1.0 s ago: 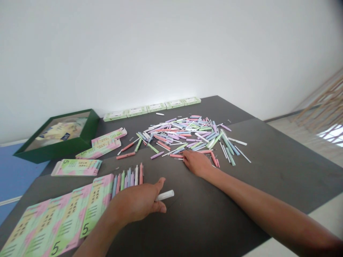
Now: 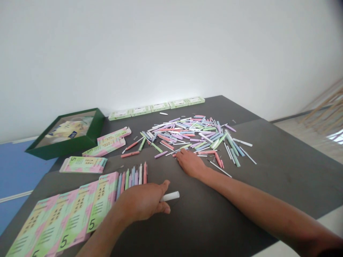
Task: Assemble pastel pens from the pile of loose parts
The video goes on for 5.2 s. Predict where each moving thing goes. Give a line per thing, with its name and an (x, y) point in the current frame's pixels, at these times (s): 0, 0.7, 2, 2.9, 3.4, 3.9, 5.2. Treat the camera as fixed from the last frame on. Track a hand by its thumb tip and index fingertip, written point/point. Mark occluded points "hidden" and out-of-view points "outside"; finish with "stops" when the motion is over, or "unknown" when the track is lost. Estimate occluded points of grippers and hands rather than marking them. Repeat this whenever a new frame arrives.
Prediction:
white pen barrel: (170, 196) (165, 181) (164, 183) (158, 187) (154, 190) (156, 174) (152, 180)
thin white ink refill: (221, 169) (221, 169) (221, 169) (221, 169) (221, 169) (221, 169) (212, 168)
left hand: (166, 210)/(168, 182) (162, 196)/(164, 180) (160, 200)/(164, 192) (165, 191)/(158, 185) (164, 189)/(161, 186) unknown
right hand: (179, 159)/(178, 158) (185, 171)/(182, 172) (183, 186)/(175, 171) (153, 169)/(157, 171) (156, 171)/(156, 174) (153, 179)/(151, 171) (216, 171)/(215, 168)

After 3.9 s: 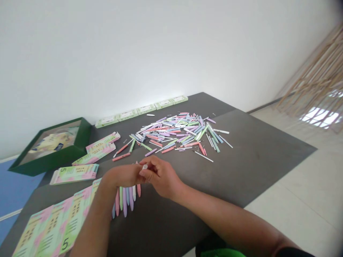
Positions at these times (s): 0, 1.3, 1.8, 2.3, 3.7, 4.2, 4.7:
white pen barrel: (144, 168) (143, 175) (141, 175) (139, 175) hidden (142, 177) hidden
thin white ink refill: (204, 157) (196, 158) (213, 152) (233, 131) (209, 144) (208, 153) (207, 163)
short pink pen plunger: hidden (204, 150) (204, 150) (204, 150) (204, 150) (204, 154) (202, 160)
right hand: (141, 173)/(140, 167) (201, 160)/(200, 158) (216, 157)/(211, 151) (233, 135)/(231, 134) (208, 146)/(207, 144) (205, 150)/(205, 150) (208, 165)/(209, 165)

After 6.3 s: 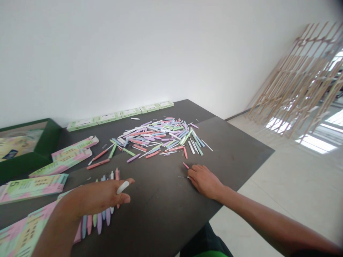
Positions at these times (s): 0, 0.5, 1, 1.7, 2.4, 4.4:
thin white ink refill: (188, 178) (180, 175) (177, 174) (180, 176) (162, 165) (130, 180)
small metal spring: (181, 177) (181, 177) (172, 173) (171, 174) (150, 161) (128, 176)
right hand: (190, 177)/(191, 179) (182, 176)/(183, 176) (179, 174)/(180, 176) (182, 174)/(183, 175) (166, 169)/(164, 168) (121, 192)/(124, 183)

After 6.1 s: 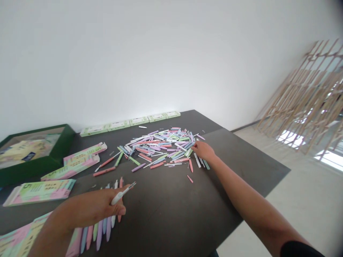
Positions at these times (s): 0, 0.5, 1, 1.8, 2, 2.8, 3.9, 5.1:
white pen barrel: hidden (118, 197) (122, 197) (129, 196) (130, 196) (132, 199) (135, 198) (135, 201)
thin white ink refill: hidden (129, 189) (133, 189) (140, 189) (140, 189) hidden hidden hidden
white tapered pen front section: hidden hidden (168, 162) (150, 178) (144, 182) (137, 191) (142, 191) (140, 194)
small metal spring: hidden (136, 183) (140, 183) (146, 183) hidden hidden hidden hidden
right hand: (193, 148)/(195, 149) (187, 148)/(189, 147) (170, 159)/(172, 158) (151, 179)/(155, 172) (146, 184)/(148, 178) (140, 196)/(134, 189) (143, 199)/(141, 188) (150, 192)/(148, 192)

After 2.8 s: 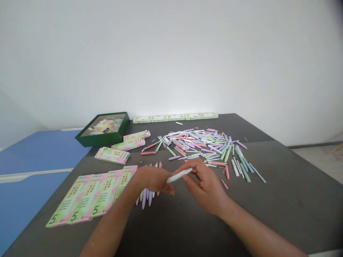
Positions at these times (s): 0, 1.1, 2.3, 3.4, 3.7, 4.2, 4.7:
white tapered pen front section: (184, 173) (188, 174) (186, 176) (186, 177) (190, 177) stops
left hand: (171, 194)/(170, 189) (172, 195)/(173, 189) (173, 197)/(174, 190) (173, 199)/(174, 192) (172, 198)/(175, 193) stops
right hand: (185, 178)/(182, 170) (189, 181)/(187, 171) (195, 178)/(193, 177) (193, 179)/(193, 179) (189, 184)/(189, 172) (191, 183)/(190, 173) (193, 183)/(191, 176)

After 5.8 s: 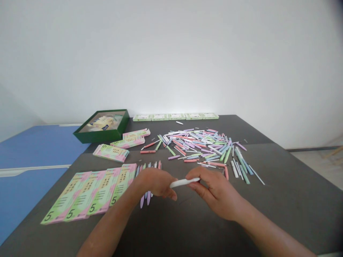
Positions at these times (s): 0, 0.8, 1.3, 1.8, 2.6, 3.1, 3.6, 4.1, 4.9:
white pen barrel: (175, 184) (175, 183) (175, 183) (175, 184) (172, 169) (188, 157) (175, 168) (171, 175) (166, 177)
thin white ink refill: hidden hidden (186, 180) (186, 181) (181, 162) (198, 139) (176, 159) (178, 170) (174, 173)
white tapered pen front section: (189, 181) (196, 179) (216, 170) (215, 178) hidden hidden hidden hidden (191, 156)
small metal spring: hidden hidden (194, 177) (194, 178) (200, 149) (204, 130) (194, 147) (184, 165) (179, 170)
left hand: (174, 201)/(175, 192) (171, 199)/(174, 193) (171, 198)/(174, 194) (171, 198)/(174, 193) (174, 182)/(173, 178) (175, 186)/(175, 168) (177, 189)/(175, 184) unknown
right hand: (193, 184)/(188, 182) (200, 180)/(196, 176) (224, 169)/(217, 166) (215, 172)/(215, 173) (176, 164)/(174, 165) (192, 142)/(192, 147) (174, 171)/(175, 171) (169, 178)/(168, 176) (191, 149)/(188, 149)

